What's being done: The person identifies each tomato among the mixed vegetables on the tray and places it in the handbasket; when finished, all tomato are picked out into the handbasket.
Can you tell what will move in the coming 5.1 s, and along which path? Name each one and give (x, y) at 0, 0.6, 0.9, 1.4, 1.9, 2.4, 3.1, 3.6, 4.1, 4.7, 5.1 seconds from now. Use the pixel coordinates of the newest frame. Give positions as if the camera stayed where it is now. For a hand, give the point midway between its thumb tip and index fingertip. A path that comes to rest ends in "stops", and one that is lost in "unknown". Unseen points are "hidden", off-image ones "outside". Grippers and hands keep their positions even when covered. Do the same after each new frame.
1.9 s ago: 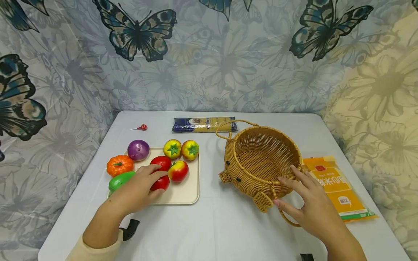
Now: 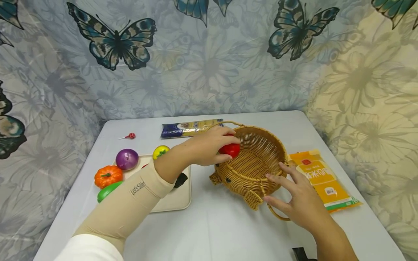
red and yellow tomato: (229, 149) (240, 156) (241, 163) (230, 162) stops
red and yellow tomato: (179, 154) (179, 154) (179, 154) (179, 154) (179, 154) (179, 154) (181, 156) (182, 154) (191, 147) (206, 144) (224, 144)
left hand: (243, 152) (253, 159) (254, 160) (239, 154) (210, 144) (198, 153) (194, 158) (195, 156) (205, 148) (221, 146) (240, 147)

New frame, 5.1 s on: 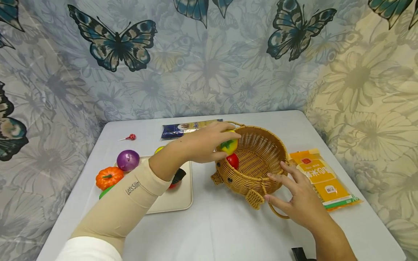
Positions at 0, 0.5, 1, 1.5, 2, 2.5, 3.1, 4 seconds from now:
red and yellow tomato: (227, 143) (244, 152) (245, 165) (255, 154) stops
left hand: (241, 146) (257, 156) (257, 160) (247, 158) (221, 152) (195, 152) (179, 156) (178, 156)

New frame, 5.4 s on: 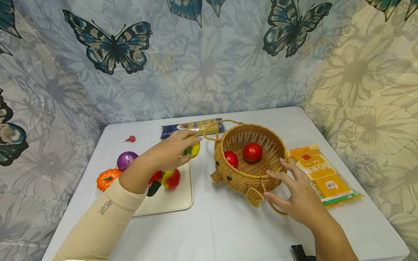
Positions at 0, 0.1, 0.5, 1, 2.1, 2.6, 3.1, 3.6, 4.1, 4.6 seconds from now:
red and yellow tomato: (191, 149) (193, 148) (203, 145) (224, 143) (244, 173) stops
left hand: (203, 149) (205, 148) (216, 146) (237, 145) (252, 155) (231, 155) (205, 162) (191, 173) (186, 180) (186, 179)

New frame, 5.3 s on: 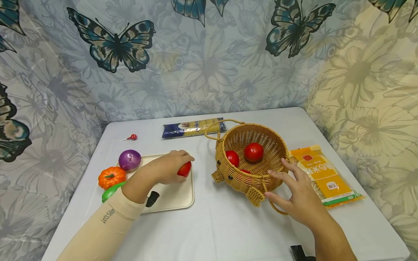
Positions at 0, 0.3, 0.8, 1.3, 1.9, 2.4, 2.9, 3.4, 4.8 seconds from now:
red and yellow tomato: (182, 168) (186, 163) (197, 156) (215, 148) (238, 146) (241, 158) (266, 172) stops
left hand: (196, 171) (200, 166) (211, 160) (229, 153) (253, 149) (255, 153) (242, 153) (208, 154) (165, 173)

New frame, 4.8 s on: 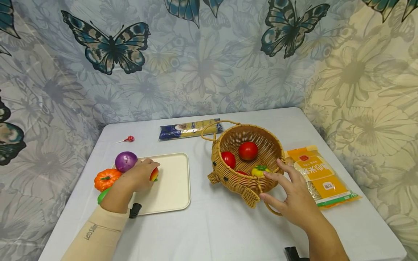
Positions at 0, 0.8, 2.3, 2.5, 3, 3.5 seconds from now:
red and yellow tomato: (150, 173) (164, 165) (227, 144) (234, 146) (238, 153) (247, 163)
left hand: (161, 174) (175, 166) (236, 147) (244, 150) (251, 155) (239, 154)

